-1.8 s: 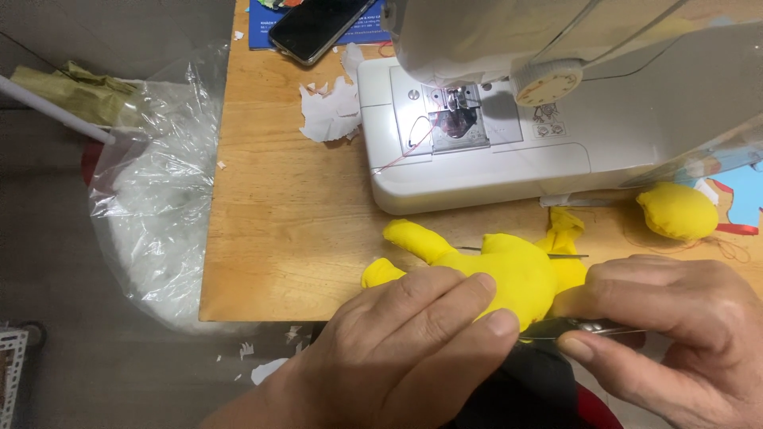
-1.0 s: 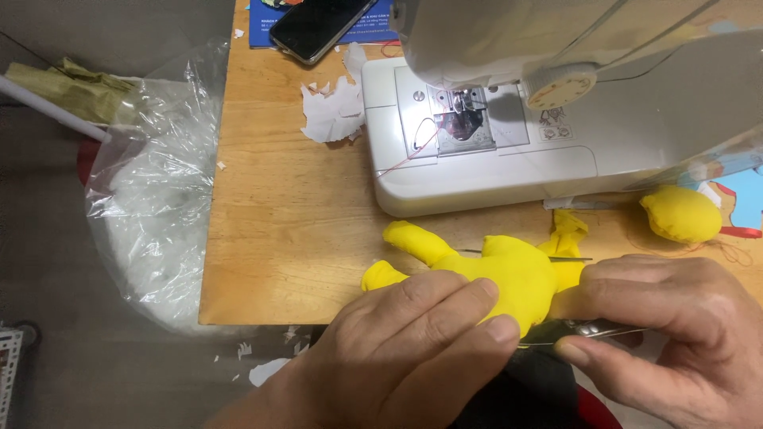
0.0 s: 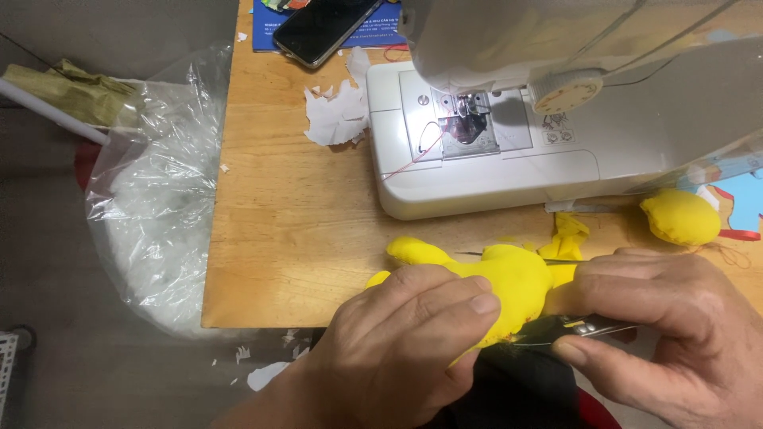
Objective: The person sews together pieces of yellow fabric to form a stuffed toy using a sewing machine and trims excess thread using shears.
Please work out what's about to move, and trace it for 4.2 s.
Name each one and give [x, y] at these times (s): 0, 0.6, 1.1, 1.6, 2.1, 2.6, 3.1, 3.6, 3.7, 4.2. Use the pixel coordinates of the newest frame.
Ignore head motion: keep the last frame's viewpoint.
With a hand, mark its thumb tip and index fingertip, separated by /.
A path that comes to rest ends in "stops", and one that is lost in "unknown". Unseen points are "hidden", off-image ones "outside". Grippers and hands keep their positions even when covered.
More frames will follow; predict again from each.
yellow stuffed toy body: [489, 288] [485, 286] [481, 280] [479, 282] [474, 278] [481, 291] [479, 257] [472, 281] [471, 286] [464, 314]
metal thread snips: [578, 328] [573, 325] [571, 324] [570, 324] [565, 325] [568, 320] [555, 276] [507, 311] [501, 319] [517, 292]
left hand: [454, 317]/[486, 310] [458, 332]/[476, 313] [455, 342]/[475, 316] [448, 335]/[472, 313] [466, 350]/[475, 318] [454, 323]/[461, 291] [473, 304]/[469, 295] [452, 307]/[443, 315] [444, 310]/[434, 326] [453, 321]/[437, 322]
right hand: [556, 345]/[544, 334] [544, 342]/[551, 341] [543, 342]/[549, 343] [539, 345]/[555, 340] [539, 342]/[553, 334] [547, 342]/[559, 345] [492, 292]/[489, 297] [483, 316]/[493, 328] [487, 325]/[497, 334] [483, 316]/[498, 320]

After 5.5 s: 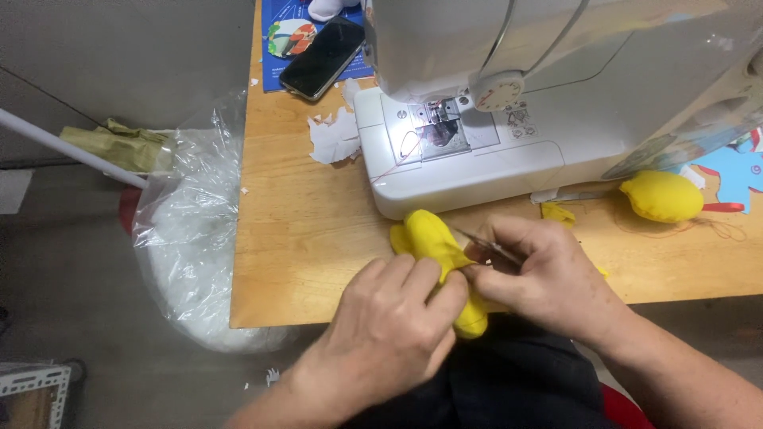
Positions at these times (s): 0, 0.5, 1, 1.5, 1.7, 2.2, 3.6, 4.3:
yellow stuffed toy body: [444, 265] [439, 258] [468, 266] [464, 280] [458, 288] [472, 274] [468, 245] [485, 256]
round yellow stuffed toy head: [663, 197] [663, 197] [663, 197] [663, 197] [663, 197] [702, 204] [523, 286] [545, 291]
metal thread snips: [498, 250] [457, 287] [546, 229] [539, 225] [554, 225] stops
left hand: [447, 310]/[450, 281] [449, 302]/[441, 299] [479, 278]/[468, 264] [478, 286]/[447, 243] [465, 309]/[443, 254] [472, 293]/[460, 253] [471, 275]/[457, 279] [484, 288]/[479, 293]
right hand: [473, 273]/[487, 273] [448, 285]/[475, 288] [540, 246]/[523, 213] [549, 234]/[550, 194] [638, 222]/[665, 194] [664, 216]/[705, 179] [501, 293]/[505, 251] [526, 300]/[520, 292]

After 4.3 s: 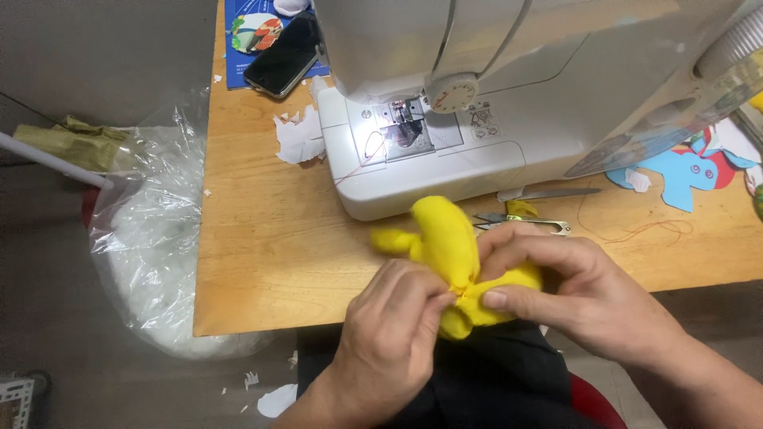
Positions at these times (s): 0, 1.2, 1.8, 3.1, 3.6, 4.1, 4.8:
yellow stuffed toy body: [446, 260] [441, 263] [451, 256] [432, 278] [425, 283] [419, 293] [415, 281]
round yellow stuffed toy head: [505, 293] [500, 284] [496, 278] [488, 294] [473, 302] [476, 292] [486, 288]
left hand: [444, 293]/[441, 297] [352, 261]/[350, 254] [450, 291]/[443, 295] [410, 301]/[399, 252] [440, 297]/[425, 280] [452, 309]/[437, 278] [424, 285]/[419, 246]
right hand: [488, 302]/[482, 294] [468, 272]/[490, 269] [473, 275]/[493, 271] [466, 264]/[443, 245] [437, 298]/[444, 278] [431, 284]/[441, 269] [462, 289]/[438, 274]

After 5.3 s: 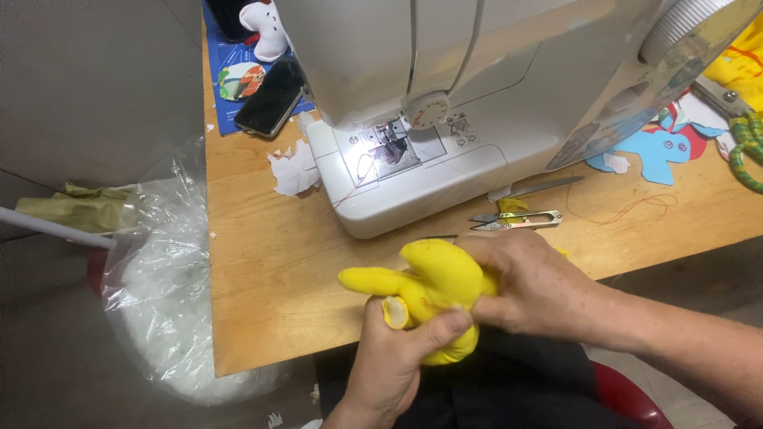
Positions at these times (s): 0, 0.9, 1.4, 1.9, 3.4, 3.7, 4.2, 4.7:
yellow stuffed toy body: [434, 298] [430, 296] [430, 297] [430, 298] [455, 391] [464, 387] [468, 385] [472, 386]
round yellow stuffed toy head: [489, 286] [486, 274] [497, 285] [492, 276] [489, 325] [497, 325] [479, 333] [490, 345]
left hand: [464, 315]/[452, 290] [452, 298]/[439, 266] [429, 288]/[428, 258] [433, 294]/[433, 258] [453, 380]/[418, 347] [450, 375]/[408, 350] [457, 373]/[411, 364] [495, 415]/[453, 348]
right hand: [449, 307]/[441, 283] [462, 277]/[459, 262] [479, 304]/[445, 253] [470, 306]/[451, 253] [487, 367]/[463, 323] [499, 353]/[466, 334] [467, 369]/[462, 356] [494, 377]/[470, 342]

